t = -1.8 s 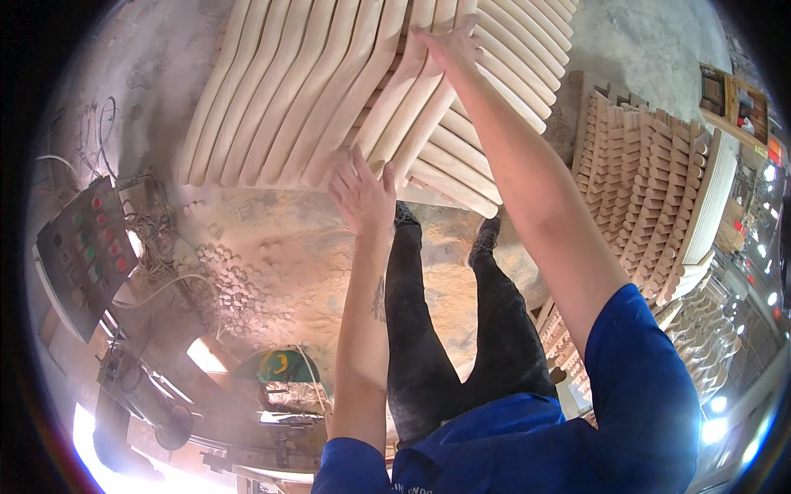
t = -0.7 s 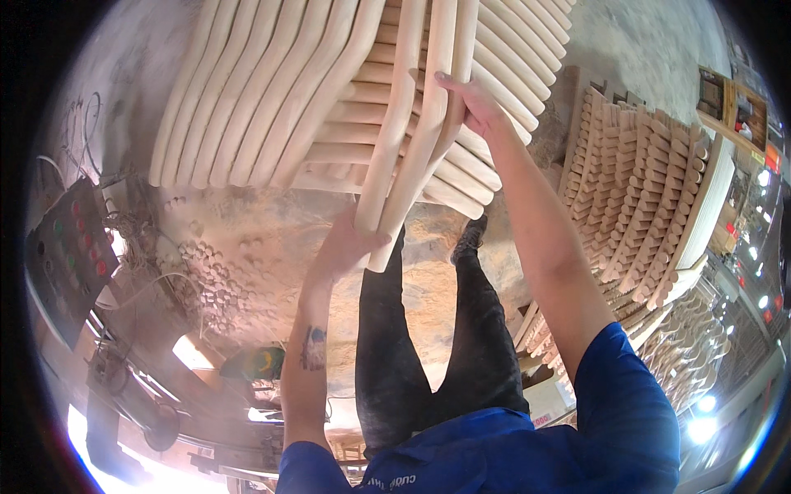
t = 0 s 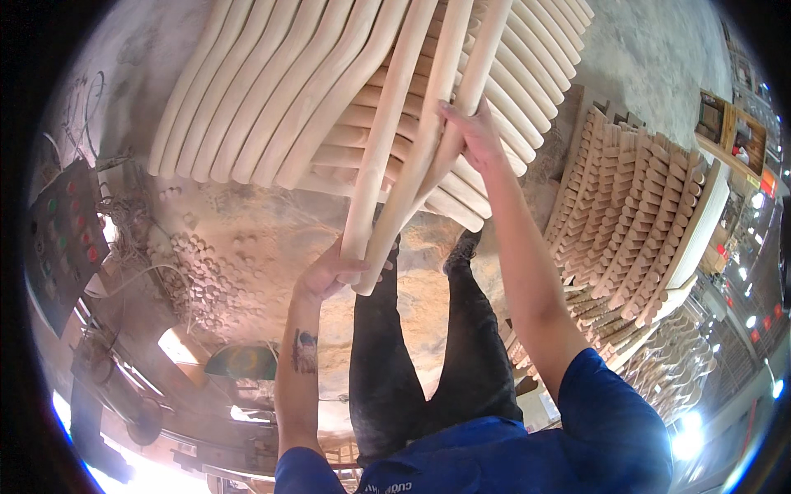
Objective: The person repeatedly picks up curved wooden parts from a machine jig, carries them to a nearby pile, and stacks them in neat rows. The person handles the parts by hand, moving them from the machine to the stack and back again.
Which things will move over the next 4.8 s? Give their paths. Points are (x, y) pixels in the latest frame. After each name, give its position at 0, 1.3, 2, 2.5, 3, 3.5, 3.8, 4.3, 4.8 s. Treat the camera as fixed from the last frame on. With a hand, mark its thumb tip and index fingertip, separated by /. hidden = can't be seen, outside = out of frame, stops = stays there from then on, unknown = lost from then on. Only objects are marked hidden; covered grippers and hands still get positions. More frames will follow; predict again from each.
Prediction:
curved pale wooden part: (395, 93) (391, 131) outside outside outside outside (239, 481) (239, 463) (245, 464)
curved pale wooden part: (435, 109) (416, 140) outside outside outside outside (247, 480) (247, 463) (250, 463)
curved pale wooden part: (461, 116) (442, 143) outside outside outside outside (258, 481) (257, 464) (258, 463)
left hand: (374, 270)/(384, 227) (442, 330)/(428, 297) outside outside outside outside outside/(274, 487) (303, 479)/(285, 472) (270, 472)/(258, 467)
right hand: (444, 102)/(452, 84) (423, 127)/(401, 121) outside outside outside outside/(243, 483) (243, 479)/(235, 464) (254, 468)/(251, 455) (254, 465)/(252, 459)

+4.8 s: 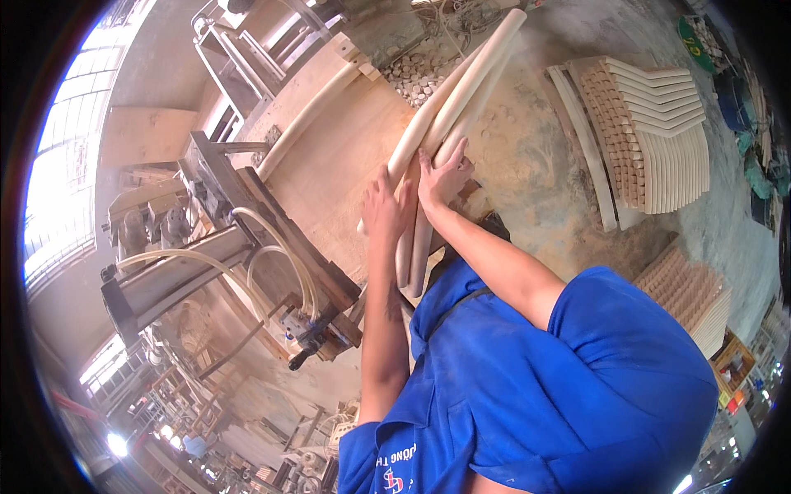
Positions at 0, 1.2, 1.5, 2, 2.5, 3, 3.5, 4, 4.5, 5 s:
curved pale wooden part: (410, 140) (393, 117) (350, 124) (350, 141) (348, 147) (340, 122) (326, 142) (305, 165) stops
curved pale wooden part: (431, 143) (429, 140) (427, 139) (417, 171) (422, 165) (428, 162) (426, 166) (426, 155) (413, 156) (399, 145)
curved pale wooden part: (446, 153) (446, 150) (445, 146) (435, 179) (440, 170) (449, 169) (446, 172) (442, 165) (429, 174) (413, 151)
left hand: (408, 182)/(383, 169) (382, 134)/(360, 131) (320, 166)/(294, 151) (352, 146)/(327, 143) (365, 140)/(333, 141) (325, 140)/(314, 130) (298, 159)/(288, 157) (399, 190)/(366, 175) (429, 240)/(390, 198) (392, 198)/(364, 166)
right hand: (421, 151)/(468, 139) (400, 187)/(403, 175) (400, 186)/(401, 176) (405, 191)/(404, 178) (409, 188)/(407, 173) (414, 175)/(413, 160) (412, 180)/(412, 167) (417, 182)/(405, 165) (443, 175)/(396, 166) (444, 135)/(396, 131)

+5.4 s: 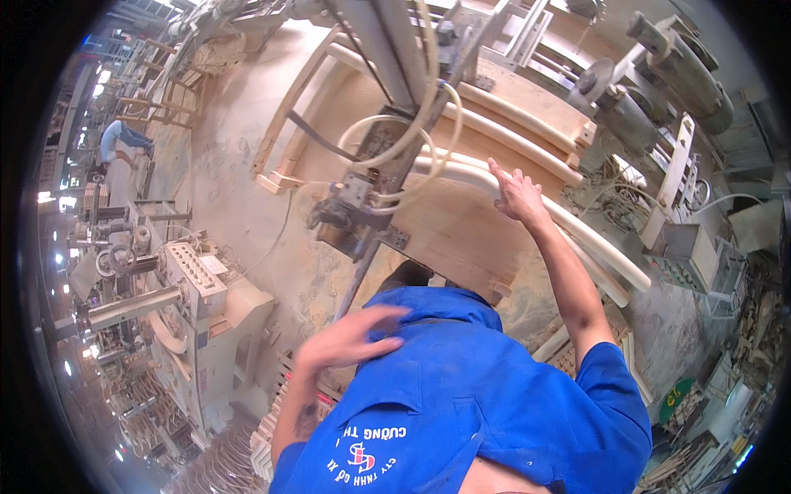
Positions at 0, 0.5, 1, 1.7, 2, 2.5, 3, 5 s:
curved pale wooden part: (462, 116) (462, 116) (462, 116) (462, 116) (462, 116) (438, 119) (434, 120) (474, 109)
curved pale wooden part: (507, 182) (422, 115) (413, 126) (421, 115) (469, 142) (436, 128) (433, 130) (469, 138)
curved pale wooden part: (497, 191) (416, 126) (410, 142) (416, 129) (464, 153) (437, 138) (436, 139) (468, 154)
left hand: (399, 344)/(408, 319) (325, 195)/(324, 195) (372, 117)/(382, 122) (387, 101)/(384, 113) (395, 132)/(392, 126) (336, 144)/(330, 135) (334, 152)/(326, 140) (378, 104)/(376, 95)
right hand: (502, 203)/(491, 161) (437, 146)/(441, 120) (434, 174)/(434, 142) (458, 181)/(461, 155) (592, 230)/(604, 229) (580, 178)/(577, 177) (594, 180)/(576, 182) (572, 182)/(577, 188)

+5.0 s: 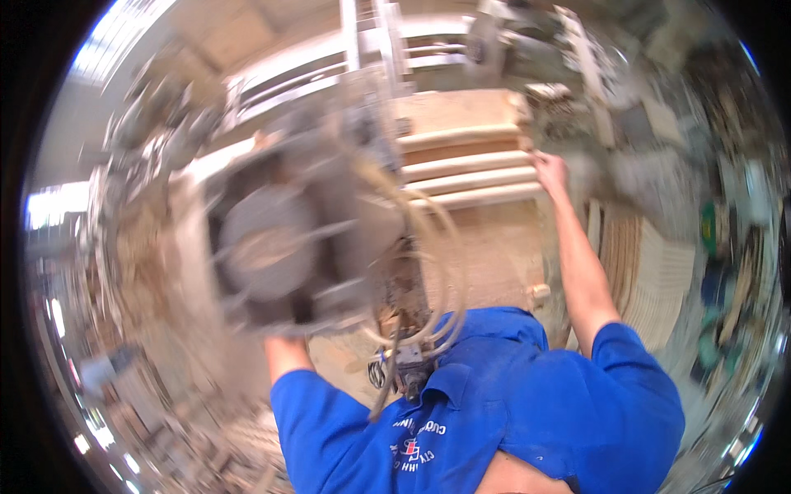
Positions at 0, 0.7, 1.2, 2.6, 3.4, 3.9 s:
curved pale wooden part: (410, 173) (335, 214) stops
curved pale wooden part: (414, 190) (273, 194) (273, 194) (367, 204) (348, 221) (348, 221)
curved pale wooden part: (423, 204) (296, 217) (377, 218) (411, 194) (362, 229) (369, 222)
left hand: (313, 220)/(304, 212) (310, 222)/(301, 219) (318, 222)/(306, 224) (286, 194)/(295, 208) (285, 218)/(293, 224) (304, 220)/(312, 222)
right hand: (520, 156)/(525, 155) (530, 170)/(528, 174) (534, 183)/(534, 175) (531, 160)/(525, 167) (542, 164)/(536, 170) (537, 186)/(534, 184)

